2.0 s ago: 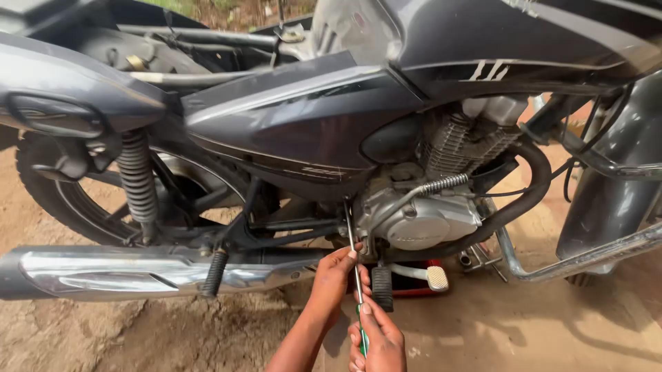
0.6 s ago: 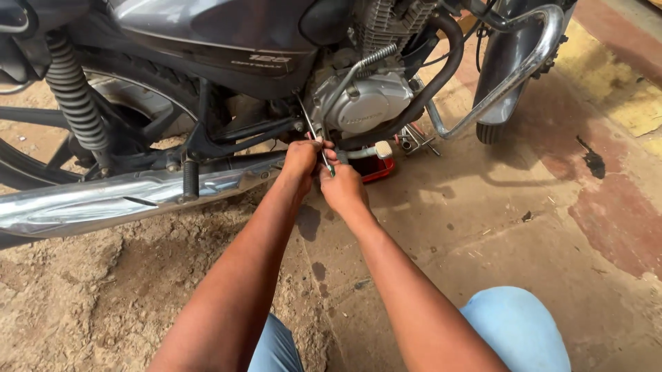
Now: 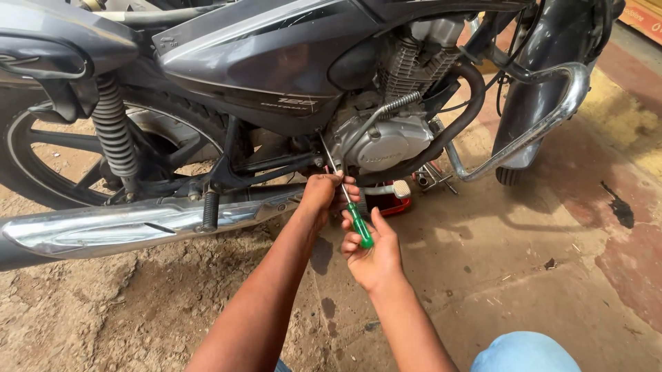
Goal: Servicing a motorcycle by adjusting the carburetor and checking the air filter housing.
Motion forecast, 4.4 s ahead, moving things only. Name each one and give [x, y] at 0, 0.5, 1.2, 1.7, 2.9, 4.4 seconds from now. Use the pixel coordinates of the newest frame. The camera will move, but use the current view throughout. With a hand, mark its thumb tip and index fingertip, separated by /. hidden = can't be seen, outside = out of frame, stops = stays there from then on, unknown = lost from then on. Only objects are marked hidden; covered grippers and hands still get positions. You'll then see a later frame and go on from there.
green-handled screwdriver: [345, 193] [340, 182] [340, 189] [340, 195] [343, 191] [375, 213]
left hand: [338, 170]/[349, 179] [335, 170]/[346, 176] [343, 170]/[347, 180] [338, 175]/[347, 179] [336, 171]/[347, 178] [316, 134]/[323, 134]
right hand: [363, 208]/[349, 213] [354, 212]/[354, 206] [347, 219]/[358, 204] [365, 218]/[346, 222] [375, 213]/[348, 218] [410, 239]/[399, 231]

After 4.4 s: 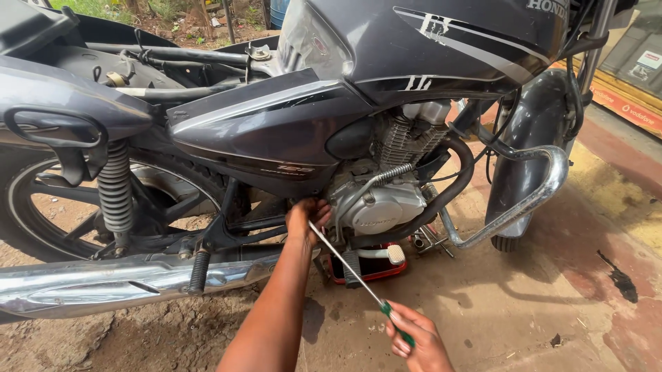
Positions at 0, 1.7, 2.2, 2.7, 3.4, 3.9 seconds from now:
green-handled screwdriver: [364, 284] hidden [377, 366] hidden hidden hidden
left hand: [309, 201]/[315, 201] [318, 233]/[325, 233] outside/[372, 364] [229, 255]/[228, 249] [190, 77]/[175, 90] [194, 77]/[183, 98]

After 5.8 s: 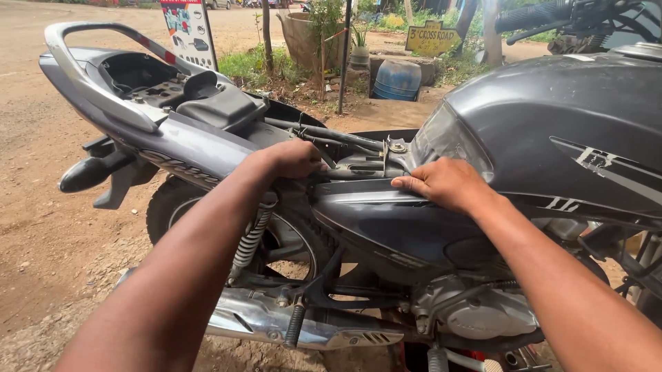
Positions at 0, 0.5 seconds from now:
right hand: [397, 185]/[411, 191] [369, 178]/[389, 181]

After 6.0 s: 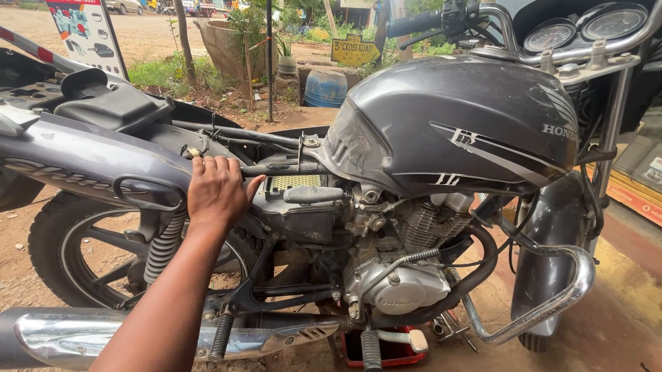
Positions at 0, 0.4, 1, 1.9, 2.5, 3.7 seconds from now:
left hand: [263, 178]/[227, 168] [265, 177]/[229, 167] [347, 191]/[345, 192] [354, 188]/[344, 195] [350, 193]/[344, 194] [350, 207]/[344, 196]

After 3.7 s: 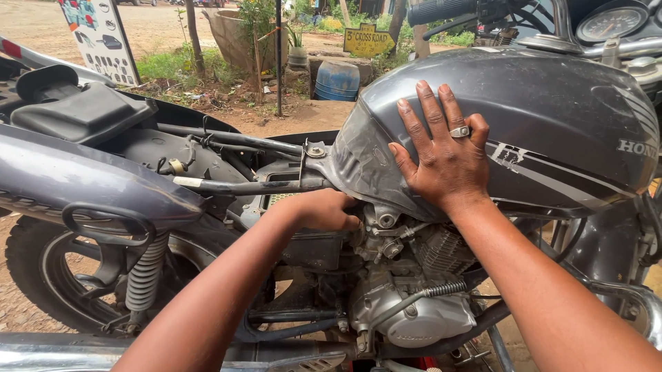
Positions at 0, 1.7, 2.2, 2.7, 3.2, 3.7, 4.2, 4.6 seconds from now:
green-handled screwdriver: hidden hidden hidden hidden [382, 320] [380, 322] [381, 326] [394, 309]
left hand: [361, 232]/[354, 215] [342, 230]/[319, 214] [338, 223]/[319, 210] [358, 280]/[360, 291] [368, 264]/[380, 266] [367, 264]/[380, 267] [365, 271]/[378, 277] [387, 279]/[396, 295]

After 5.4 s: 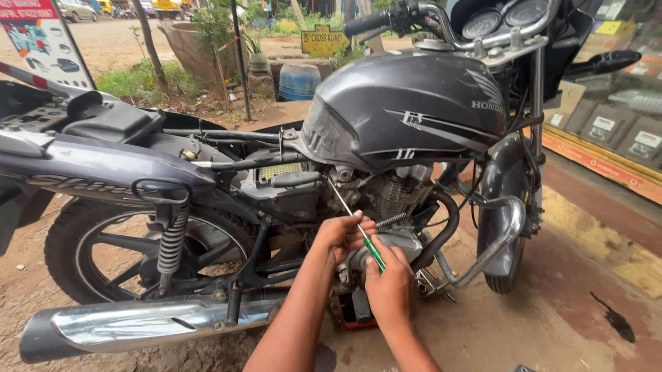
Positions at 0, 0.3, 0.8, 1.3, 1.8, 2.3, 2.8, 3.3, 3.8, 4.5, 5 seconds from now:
green-handled screwdriver: [359, 227] [360, 227] [365, 229] [366, 228] [371, 232] [365, 224] [362, 226] [367, 228] [358, 224] [362, 222] [360, 188]
left hand: [356, 213]/[367, 221] [358, 214]/[369, 222] [361, 215]/[371, 221] [361, 218]/[372, 222] [365, 222]/[376, 223] [363, 217]/[372, 219] [362, 214]/[369, 219] [358, 213]/[369, 217] [354, 214]/[364, 216] [322, 172]/[323, 166] [318, 184]/[326, 177]
right hand: [376, 252]/[381, 237] [375, 255]/[380, 240] [391, 249]/[384, 247] [382, 255]/[385, 244] [394, 247]/[388, 244] [378, 250]/[380, 240] [377, 248]/[383, 234] [381, 245]/[380, 238] [375, 245]/[369, 237] [370, 240]/[378, 226] [365, 198]/[364, 182]

